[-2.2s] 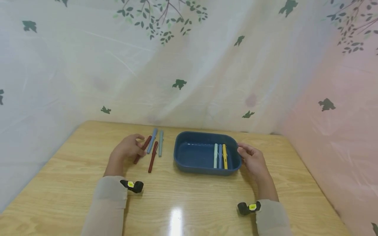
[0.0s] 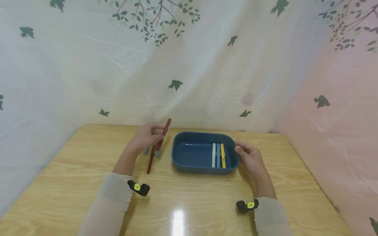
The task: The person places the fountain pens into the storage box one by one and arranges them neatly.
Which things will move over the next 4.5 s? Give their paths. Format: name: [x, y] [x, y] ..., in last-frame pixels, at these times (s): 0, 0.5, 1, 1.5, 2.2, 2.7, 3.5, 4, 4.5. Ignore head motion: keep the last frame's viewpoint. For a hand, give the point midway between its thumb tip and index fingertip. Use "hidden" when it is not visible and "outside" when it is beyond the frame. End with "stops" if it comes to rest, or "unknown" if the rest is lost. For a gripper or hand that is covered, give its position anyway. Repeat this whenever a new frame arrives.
dark red fountain pen: [164, 134] [179, 137] [195, 143] [202, 150] [209, 153] stops
left hand: [165, 132] [181, 135] [195, 141] [203, 150] [209, 155] [210, 157] [211, 156] [211, 156] [207, 150]

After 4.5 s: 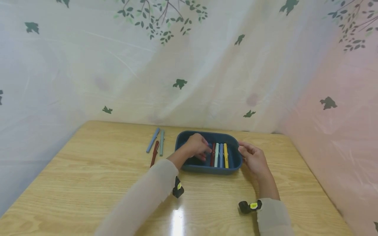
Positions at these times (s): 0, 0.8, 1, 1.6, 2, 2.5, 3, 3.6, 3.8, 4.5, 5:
light blue fountain pen: [153, 140] [153, 140] [153, 140] [153, 140] [153, 140] [152, 139] [151, 139] [148, 135] [149, 131] [158, 125] [174, 124]
left hand: [210, 149] [183, 131] [174, 131] [154, 135] [154, 137] [154, 138] [152, 140] [149, 135] [150, 130] [160, 124] [175, 125]

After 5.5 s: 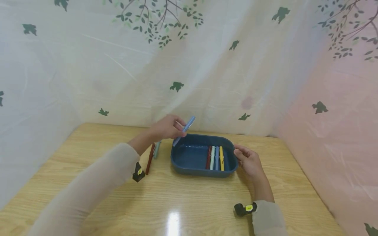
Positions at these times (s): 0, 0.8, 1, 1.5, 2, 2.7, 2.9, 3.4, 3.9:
light blue fountain pen: [184, 130] [199, 148] [202, 153] [204, 155] stops
left hand: [186, 131] [200, 147] [203, 153] [206, 156] [203, 156] [205, 159] [205, 159] [204, 157] [198, 146]

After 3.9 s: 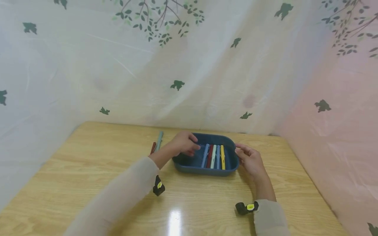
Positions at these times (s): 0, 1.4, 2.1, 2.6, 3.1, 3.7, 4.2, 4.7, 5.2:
dark red fountain pen: [153, 149] [151, 157] [149, 156] [146, 153] [146, 145] [149, 138] [159, 136] [170, 134] [182, 136]
left hand: [199, 145] [155, 152] [151, 155] [149, 154] [149, 145] [152, 137] [162, 135] [173, 135] [185, 136]

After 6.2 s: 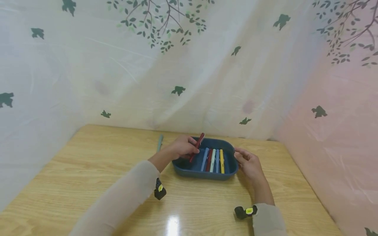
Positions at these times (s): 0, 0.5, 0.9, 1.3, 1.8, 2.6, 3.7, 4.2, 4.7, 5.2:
dark red fountain pen: [197, 147] [199, 154] [200, 156] [200, 158] stops
left hand: [199, 149] [201, 156] [201, 159] [201, 162] [201, 162] [200, 155] [165, 138] [161, 144] [162, 146] [160, 147]

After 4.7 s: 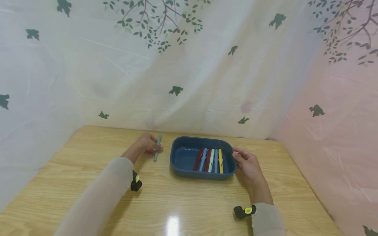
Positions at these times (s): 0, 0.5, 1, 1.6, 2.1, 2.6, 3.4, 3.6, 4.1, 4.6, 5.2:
gray-green fountain pen: [158, 149] [155, 149] [153, 145] [153, 138] [163, 135] [177, 137] [194, 152] [194, 154] [193, 157] stops
left hand: [160, 146] [158, 148] [155, 145] [157, 137] [167, 134] [181, 137] [197, 151] [197, 154] [194, 160] stops

